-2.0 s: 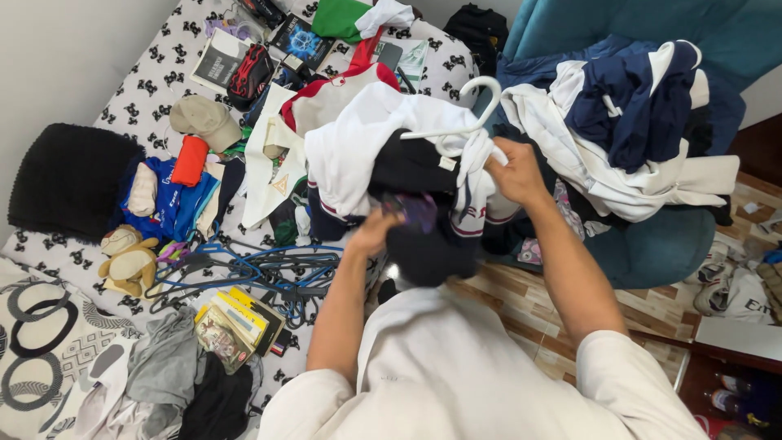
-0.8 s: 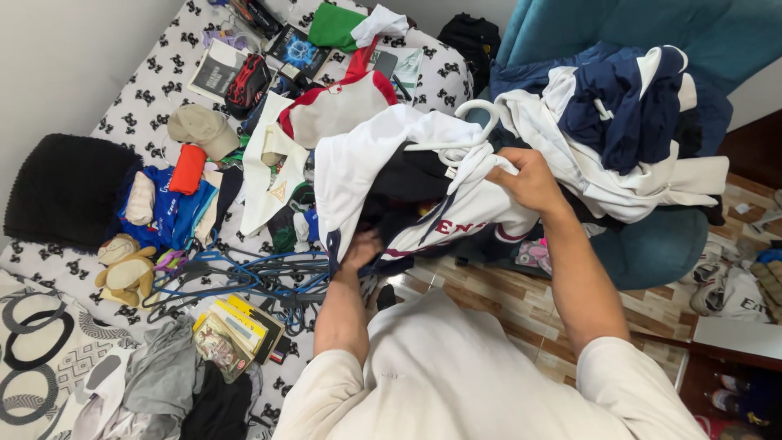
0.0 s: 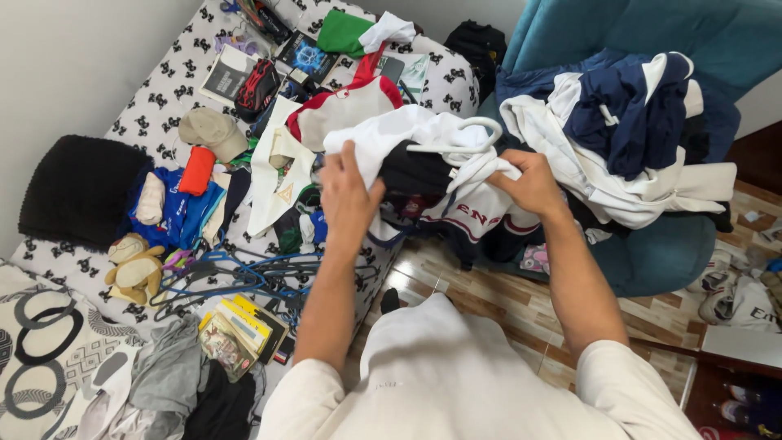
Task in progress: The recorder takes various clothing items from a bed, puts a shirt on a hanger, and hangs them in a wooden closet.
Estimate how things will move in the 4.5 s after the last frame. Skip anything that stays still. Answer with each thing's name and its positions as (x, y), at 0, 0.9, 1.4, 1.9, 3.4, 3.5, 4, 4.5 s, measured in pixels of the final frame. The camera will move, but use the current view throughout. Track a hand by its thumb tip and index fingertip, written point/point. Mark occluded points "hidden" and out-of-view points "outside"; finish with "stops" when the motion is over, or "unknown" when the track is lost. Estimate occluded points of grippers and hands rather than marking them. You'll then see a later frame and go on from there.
white and navy hoodie with black shirt and white hanger: (430, 181) (419, 199) (430, 175) (419, 160) (430, 146) (433, 148) (463, 162) (493, 168)
left hand: (377, 179)/(350, 140) (369, 180)/(371, 167) (356, 166)/(348, 155) (350, 163)/(346, 141) (353, 157)/(348, 137) (356, 157)/(352, 137) (401, 151)/(402, 132) (450, 137)/(453, 120)
right hand: (486, 175)/(492, 171) (466, 165)/(464, 151) (503, 134)/(502, 121) (490, 164)/(491, 162) (427, 192)/(427, 189) (440, 200)/(436, 206) (484, 222)/(478, 221) (486, 231)/(486, 233)

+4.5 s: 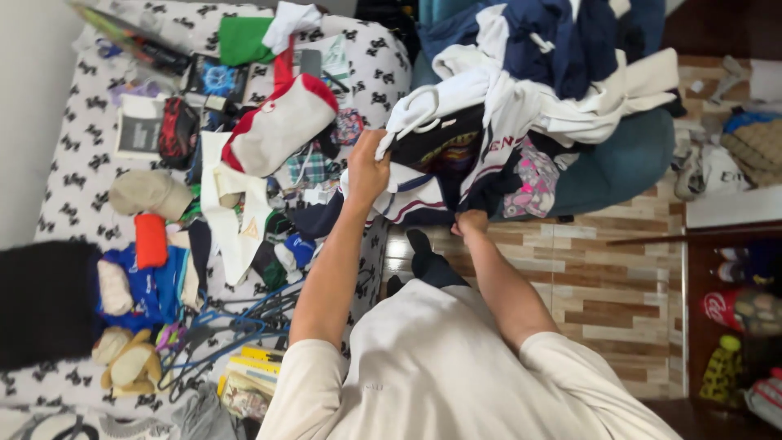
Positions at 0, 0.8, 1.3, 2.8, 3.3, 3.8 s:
white and navy hoodie with black shirt and white hanger: (442, 156) (451, 149) (453, 145) (439, 158) (433, 168) (383, 198)
left hand: (388, 151)/(386, 134) (404, 116)/(402, 99) (410, 111)/(407, 93) (419, 134)/(421, 112) (372, 170)/(365, 177) (336, 183)/(335, 189)
right hand: (457, 212)/(458, 214) (452, 217)/(453, 219) (452, 202)/(453, 204) (460, 110)/(465, 92) (435, 134)/(440, 130) (373, 194)/(378, 188)

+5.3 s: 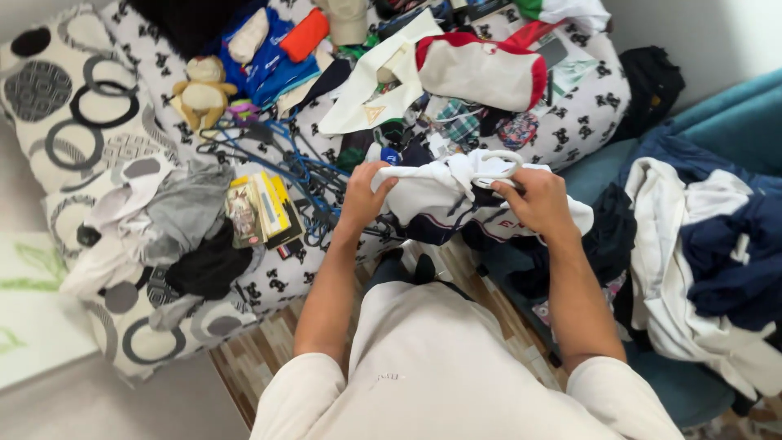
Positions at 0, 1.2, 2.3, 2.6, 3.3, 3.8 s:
white and navy hoodie with black shirt and white hanger: (464, 202) (466, 166) (498, 180) (492, 179) (601, 218) (415, 156)
white sash with gold triangle emblem: (379, 86) (398, 106) (420, 84) (466, 79) (500, 194) (505, 142)
left hand: (397, 178)/(388, 168) (356, 177)/(357, 176) (421, 16)/outside (442, 34)/outside (518, 181)/(605, 162) (561, 43)/(599, 21)
right hand: (492, 186)/(515, 190) (509, 173)/(517, 163) (540, 124)/(557, 125) (537, 116)/(549, 114) (521, 124)/(540, 115) (520, 169)/(527, 151)

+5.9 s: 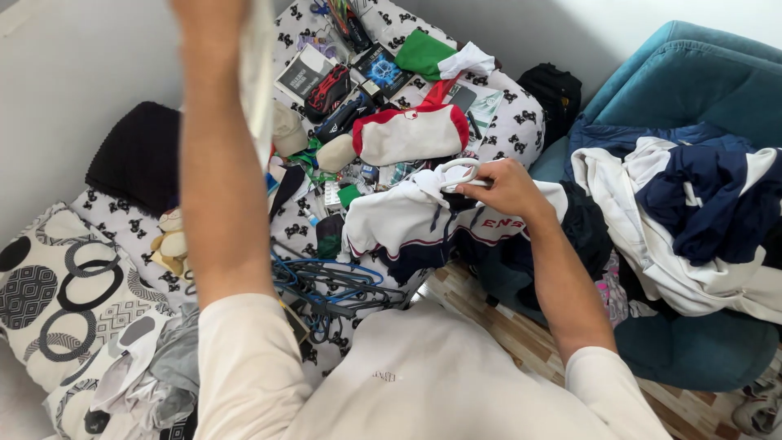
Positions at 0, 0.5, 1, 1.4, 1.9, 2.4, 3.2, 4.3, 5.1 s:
white and navy hoodie with black shirt and white hanger: (434, 222) (441, 226) (441, 223) (408, 204) (404, 202) (393, 201) (390, 198) (420, 211) (425, 208)
white sash with gold triangle emblem: hidden hidden (463, 129) (481, 199) (481, 225) (472, 218) (465, 218) (461, 214) (445, 209)
right hand: (460, 190)/(467, 182) (458, 194)/(450, 170) (461, 183)/(467, 163) (476, 167)/(480, 142) (473, 160)/(478, 147) (462, 166)/(473, 156) (463, 167)/(473, 157) (454, 183)/(459, 171) (454, 190)/(457, 179)

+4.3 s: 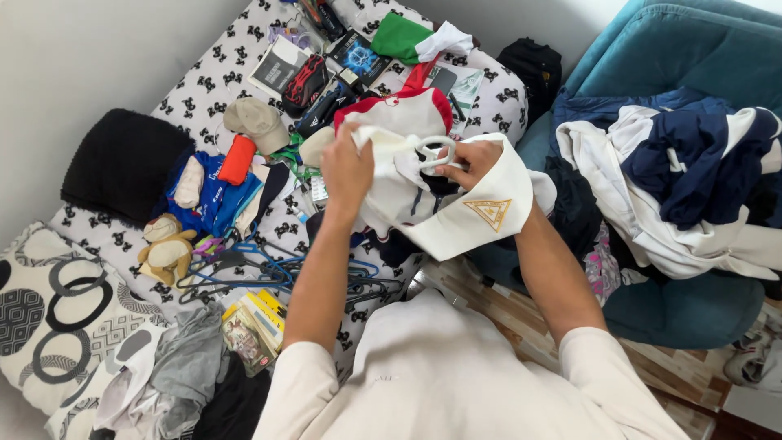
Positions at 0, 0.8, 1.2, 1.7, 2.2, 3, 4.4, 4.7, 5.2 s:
white and navy hoodie with black shirt and white hanger: (403, 202) (409, 198) (429, 208) (429, 211) (425, 210) (442, 217) (422, 198) (422, 206) (418, 211)
white sash with gold triangle emblem: (446, 202) (430, 198) (446, 228) (447, 225) (438, 203) (359, 149) (423, 180) (431, 202) (441, 196)
left hand: (370, 142)/(359, 123) (342, 129)/(347, 110) (394, 247)/(396, 219) (377, 195)/(379, 173) (370, 118)/(371, 108) (304, 92)/(317, 103) (413, 100)/(400, 80) (408, 133)/(390, 116) (452, 144)/(439, 123)
right hand: (436, 171)/(441, 158) (437, 178)/(439, 166) (443, 180)/(447, 167) (444, 194)/(447, 183) (447, 198)/(446, 186) (441, 179)/(444, 168) (450, 193)/(450, 177) (453, 189)/(449, 169) (458, 185)/(452, 159)

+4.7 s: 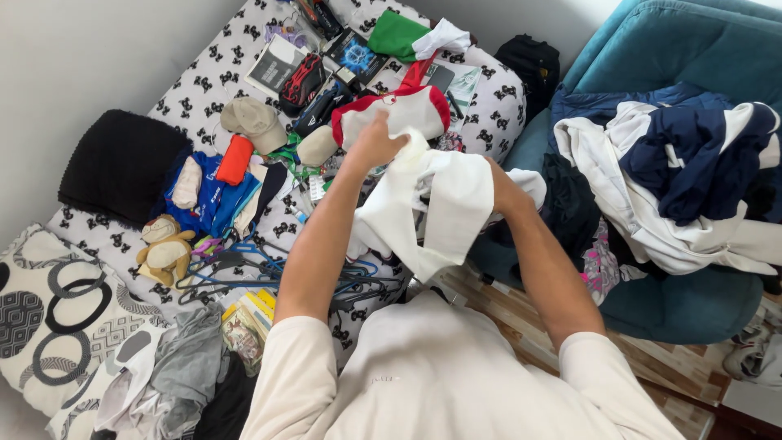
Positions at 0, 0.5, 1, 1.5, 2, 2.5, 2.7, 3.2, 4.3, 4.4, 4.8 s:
white and navy hoodie with black shirt and white hanger: (422, 210) (417, 215) (432, 194) (435, 192) (447, 172) (457, 156) (454, 147) (437, 147) (433, 155) (435, 155) (450, 156)
white sash with gold triangle emblem: (430, 205) (441, 201) (477, 189) (465, 175) (445, 154) (442, 167) (448, 167) (451, 151) (444, 142) (445, 144) (452, 154)
left hand: (406, 137)/(388, 120) (450, 149)/(437, 128) (438, 122)/(444, 109) (438, 113)/(440, 99) (461, 96)/(454, 89) (462, 51)/(457, 45) (457, 46)/(450, 42) (456, 46)/(445, 40) (465, 56)/(456, 51) (471, 61)/(462, 56) (477, 86)/(471, 78)
right hand: (452, 193)/(448, 173) (457, 188)/(450, 163) (523, 179)/(482, 160) (506, 193)/(503, 178) (438, 234)/(436, 206) (439, 261)/(428, 234) (443, 262)/(439, 244) (495, 231)/(493, 225) (495, 180)/(499, 165) (501, 150)/(510, 129) (526, 94)/(533, 98)

